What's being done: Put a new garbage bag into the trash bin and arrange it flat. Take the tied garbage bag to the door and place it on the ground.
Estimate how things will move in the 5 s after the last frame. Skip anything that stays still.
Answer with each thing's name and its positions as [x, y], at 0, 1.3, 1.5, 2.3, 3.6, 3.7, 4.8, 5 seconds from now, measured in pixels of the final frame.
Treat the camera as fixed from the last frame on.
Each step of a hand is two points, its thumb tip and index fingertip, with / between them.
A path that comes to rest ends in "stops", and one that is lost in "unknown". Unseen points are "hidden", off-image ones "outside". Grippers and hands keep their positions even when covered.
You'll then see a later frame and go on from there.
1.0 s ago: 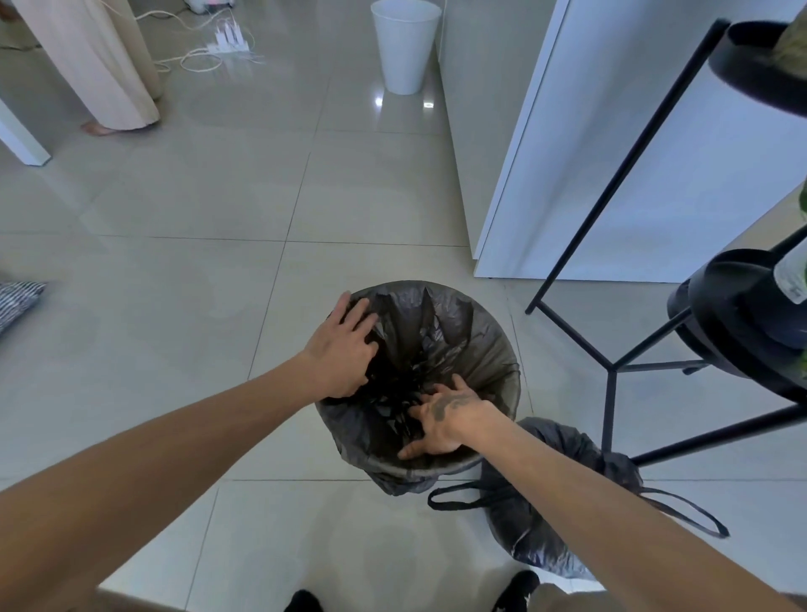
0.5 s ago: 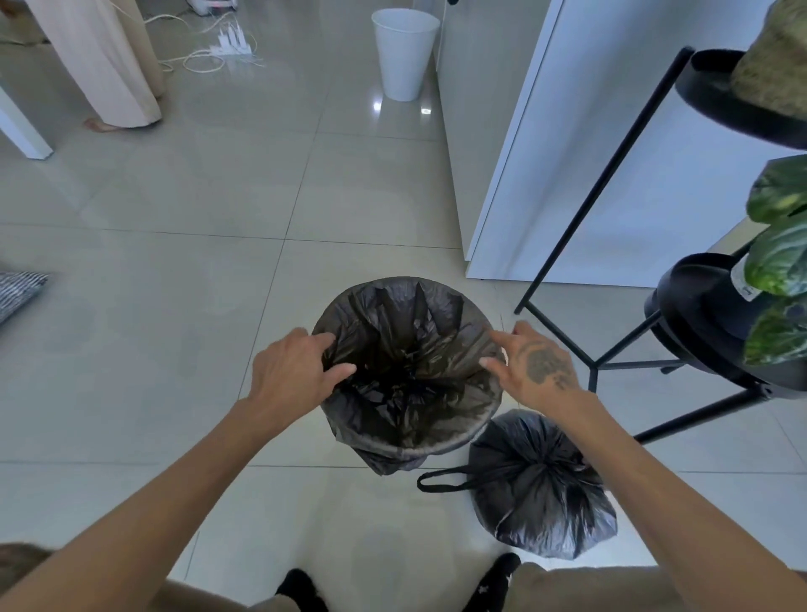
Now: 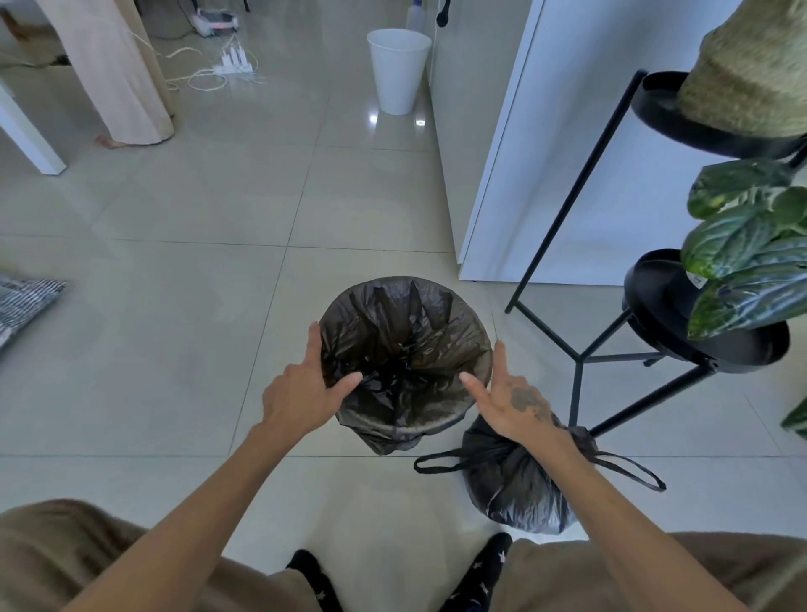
white trash bin with black liner: [403, 361] [461, 302] [473, 296] [470, 273] [450, 267] [450, 267] [450, 267] hidden
left hand: [357, 369]/[310, 318] [420, 311]/[405, 266] [430, 299]/[419, 257] [457, 304]/[431, 279] [498, 464]/[489, 458] [500, 457]/[495, 462] unknown
right hand: [464, 370]/[503, 339] [519, 322]/[549, 288] [528, 313]/[560, 282] [545, 341]/[561, 340] [589, 487]/[585, 453] [595, 486]/[591, 463] unknown

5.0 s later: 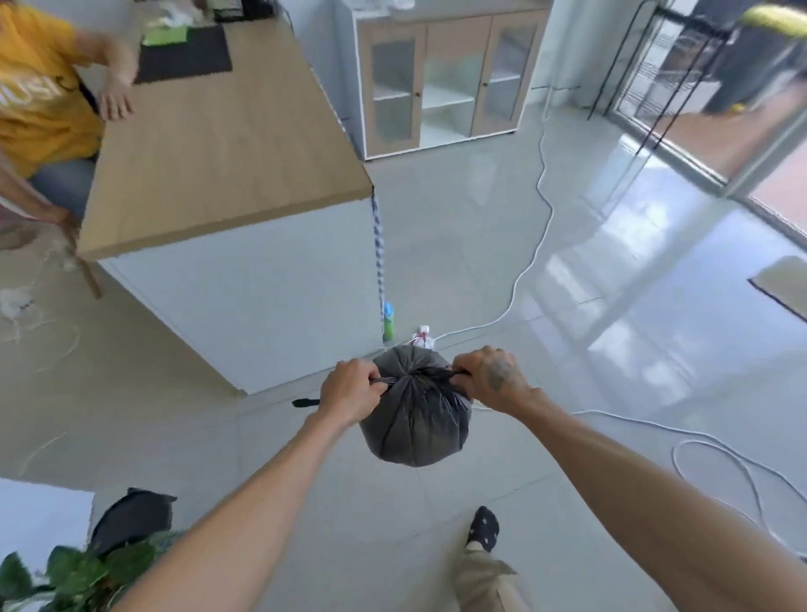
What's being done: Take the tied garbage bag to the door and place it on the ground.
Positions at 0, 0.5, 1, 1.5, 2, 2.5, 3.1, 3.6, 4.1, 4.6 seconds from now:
tied black garbage bag: [415, 406] [594, 290] [678, 198] [745, 139] outside [803, 84] outside [799, 85] [764, 132] [745, 158]
left hand: [384, 383]/[378, 390] [570, 267]/[562, 271] [670, 166]/[660, 167] [747, 107]/[734, 111] [806, 83]/[788, 85] outside/[788, 65] [802, 59]/[793, 58] [791, 73]/[786, 71] [754, 124]/[755, 123] [735, 148]/[737, 149]
right hand: [456, 375]/[461, 378] [637, 271]/[639, 280] [732, 181]/[734, 189] [803, 123]/[801, 132] outside outside outside outside [783, 139]/[779, 141] [762, 167]/[759, 166]

